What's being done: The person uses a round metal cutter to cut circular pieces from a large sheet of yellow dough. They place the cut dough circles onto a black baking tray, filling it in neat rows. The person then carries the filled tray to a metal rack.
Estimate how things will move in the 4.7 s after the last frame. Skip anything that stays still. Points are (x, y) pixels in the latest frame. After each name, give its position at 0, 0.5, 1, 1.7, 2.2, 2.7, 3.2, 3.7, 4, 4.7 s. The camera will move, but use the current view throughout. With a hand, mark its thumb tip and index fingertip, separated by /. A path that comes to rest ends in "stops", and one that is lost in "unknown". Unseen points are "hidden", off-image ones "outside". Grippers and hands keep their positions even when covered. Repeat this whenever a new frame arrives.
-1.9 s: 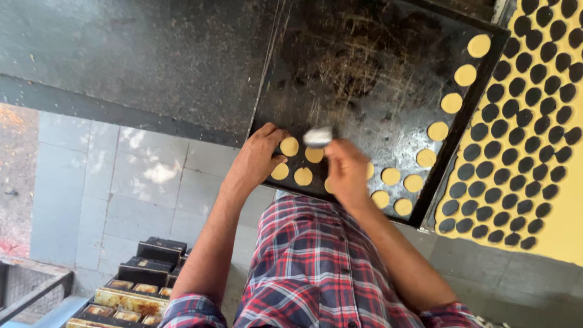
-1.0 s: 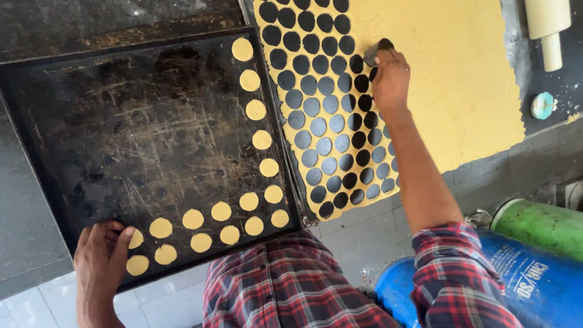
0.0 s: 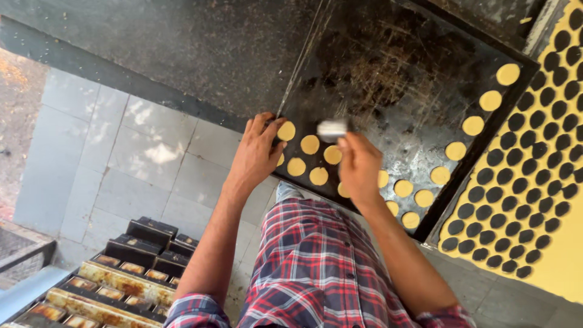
round metal cutter: (332, 130) (577, 167) outside (450, 160) outside outside (399, 150) (568, 160) outside (478, 134)
yellow dough circle: hidden hidden hidden (421, 155) (419, 161) (419, 164) (431, 164) stops
yellow dough circle: hidden hidden hidden hidden hidden hidden (388, 148) (398, 152) (400, 153) (408, 155)
left hand: (282, 146)/(284, 120) (275, 143)/(265, 120) (303, 142)/(293, 124) (398, 165)/(415, 140) (403, 173)/(416, 148) (402, 165)/(408, 147) (369, 163)/(382, 138) (377, 162)/(386, 140) (376, 157)/(378, 140) (366, 145)/(378, 128)
right hand: (343, 142)/(341, 137) (577, 185)/(572, 178) outside (453, 170)/(448, 167) outside outside (411, 166)/(408, 160) (568, 174)/(560, 168) outside (493, 143)/(492, 145)

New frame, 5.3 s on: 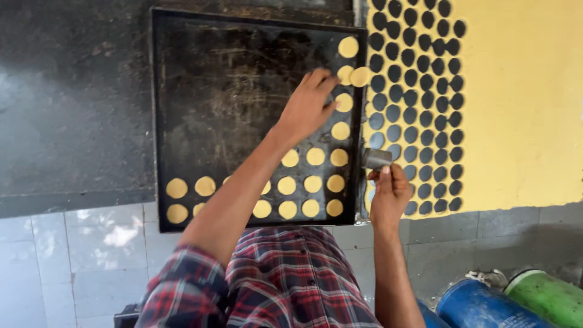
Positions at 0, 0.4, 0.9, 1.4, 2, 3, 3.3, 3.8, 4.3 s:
round metal cutter: (377, 159) (406, 175) (382, 164) (448, 104) (470, 10) (311, 136) (466, 65) outside (348, 86)
yellow dough circle: (361, 77) (354, 85) (268, 160) (257, 167) stops
left hand: (337, 106)/(338, 80) (358, 95)/(350, 78) (273, 162)/(269, 151) (255, 161)/(253, 151) (251, 155)/(247, 147) (233, 172)/(227, 151) (233, 168)/(226, 155) (225, 167)/(218, 161) (200, 162)/(203, 149)
right hand: (386, 167)/(378, 163) (414, 184)/(408, 177) (392, 173)/(388, 166) (450, 116)/(447, 110) (478, 19)/(468, 15) (319, 143)/(317, 137) (469, 75)/(467, 74) outside (361, 86)/(358, 92)

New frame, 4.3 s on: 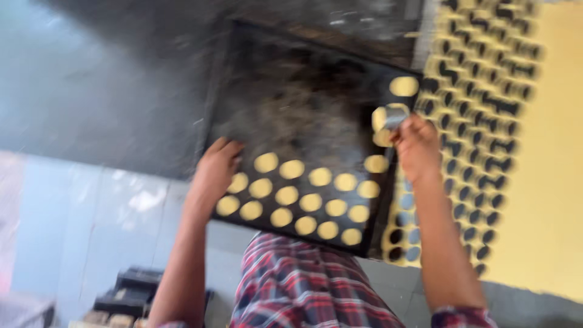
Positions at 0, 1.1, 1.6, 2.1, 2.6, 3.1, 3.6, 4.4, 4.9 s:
round metal cutter: (393, 118) (577, 56) (545, 49) (300, 144) (301, 148) (562, 78) (562, 29) (377, 175) (519, 301)
yellow dough circle: (379, 118) (233, 166) (225, 179) (244, 177) stops
yellow dough circle: hidden hidden hidden (282, 147) (211, 162) (217, 166) (194, 175) (224, 181) (224, 181)
yellow dough circle: hidden hidden hidden hidden hidden hidden hidden (346, 168) (366, 183)
left hand: (236, 158)/(242, 146) (233, 178)/(227, 155) (225, 192)/(218, 167) (212, 174)/(211, 149) (221, 171)/(209, 149) (219, 172)/(206, 155) (196, 185)/(179, 169) (336, 180)/(344, 155) (345, 185)/(348, 165)
right hand: (406, 121)/(401, 126) (578, 64)/(577, 61) (559, 48)/(560, 46) (309, 151)/(305, 149) (308, 156)/(307, 149) (561, 87)/(561, 89) (561, 49)/(560, 41) (383, 185)/(380, 180) (513, 310)/(515, 304)

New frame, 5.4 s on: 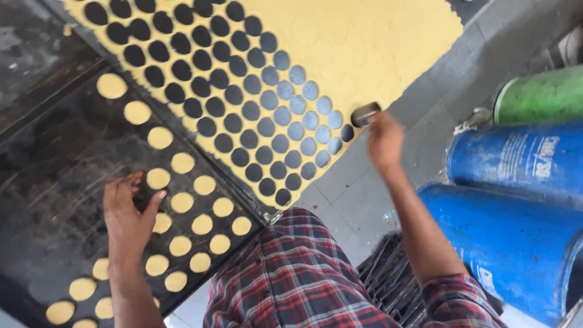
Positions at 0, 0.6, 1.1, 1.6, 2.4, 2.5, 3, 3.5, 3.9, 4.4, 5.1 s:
round metal cutter: (365, 115) (150, 177) (359, 111) (354, 94) (158, 171) (211, 152) (344, 82) (262, 119) (111, 211) (352, 79) (300, 90)
yellow dough circle: hidden hidden hidden hidden (65, 237) (81, 233) (93, 228) (89, 233) stops
yellow dough circle: hidden hidden hidden hidden hidden hidden hidden (246, 129) (81, 234) (82, 238) (79, 246)
left hand: (164, 193)/(140, 174) (156, 198)/(133, 175) (153, 199)/(130, 179) (134, 204)/(121, 190) (124, 223)/(97, 204) (133, 217)/(106, 204) (117, 225)/(87, 219) (99, 239)/(79, 224) (106, 238)/(75, 222) (100, 243)/(72, 234) (81, 254)/(64, 240)
right hand: (377, 119)/(372, 117) (164, 180)/(157, 176) (365, 123)/(364, 124) (370, 103)/(365, 99) (171, 176)/(171, 174) (220, 158)/(215, 155) (349, 96)/(345, 89) (273, 112)/(269, 118) (125, 209)/(121, 207) (357, 89)/(355, 84) (312, 81)/(308, 87)

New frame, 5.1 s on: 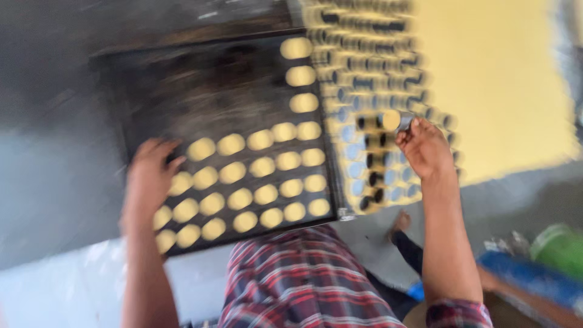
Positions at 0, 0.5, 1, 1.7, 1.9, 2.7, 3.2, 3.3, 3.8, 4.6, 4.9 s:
round metal cutter: (402, 122) (193, 144) (453, 112) (344, 111) (198, 147) (447, 85) (433, 88) (408, 91) (281, 109) (416, 69) (395, 86)
yellow dough circle: (391, 120) (144, 169) (171, 160) (138, 171) stops
yellow dough circle: hidden hidden hidden (329, 114) (173, 156) (147, 163) (109, 179) stops
yellow dough circle: hidden hidden hidden hidden hidden hidden (421, 86) (399, 88) (240, 114) (248, 115) (263, 118)
left hand: (180, 162)/(174, 144) (170, 173)/(155, 152) (174, 173)/(158, 157) (153, 174)/(150, 155) (144, 181)/(140, 155) (157, 172)/(133, 163) (170, 164)/(158, 147) (207, 146)/(192, 127) (247, 130)/(240, 104) (244, 124)/(242, 103) (231, 127)/(228, 107)
right hand: (416, 120)/(411, 123) (205, 148)/(203, 147) (453, 122)/(452, 119) (357, 113)/(353, 113) (212, 152)/(209, 151) (449, 94)/(446, 90) (444, 87)/(435, 87) (421, 89)/(411, 86) (292, 120)/(288, 119) (421, 80)/(418, 75) (406, 85)/(400, 86)

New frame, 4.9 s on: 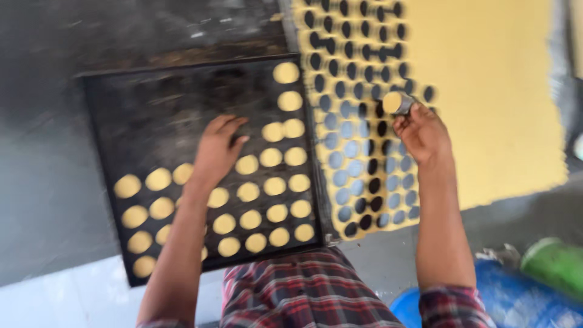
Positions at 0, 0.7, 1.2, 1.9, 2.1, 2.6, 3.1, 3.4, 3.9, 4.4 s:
round metal cutter: (403, 104) (362, 117) (422, 69) (235, 133) (279, 117) (442, 56) (410, 71) (232, 136) (350, 104) (440, 34)
yellow dough circle: (392, 102) (240, 138) (240, 136) (255, 134) stops
yellow dough circle: hidden hidden hidden (216, 141) (215, 139) (219, 139) (229, 140) stops
yellow dough circle: hidden hidden hidden hidden hidden hidden (398, 69) (217, 138) (203, 148) (202, 147)
left hand: (245, 139)/(243, 119) (250, 152)/(242, 125) (244, 140)/(237, 122) (228, 152)/(218, 122) (227, 154)/(217, 127) (231, 147)/(216, 126) (209, 142)/(206, 128) (203, 157)/(196, 133) (212, 161)/(201, 135) (210, 155)/(194, 135)
right hand: (413, 104)/(408, 104) (369, 125)/(364, 130) (423, 80)/(419, 76) (249, 138)/(244, 133) (289, 125)/(283, 120) (445, 64)/(442, 61) (425, 68)/(418, 68) (249, 141)/(242, 138) (360, 112)/(355, 108) (444, 41)/(439, 38)

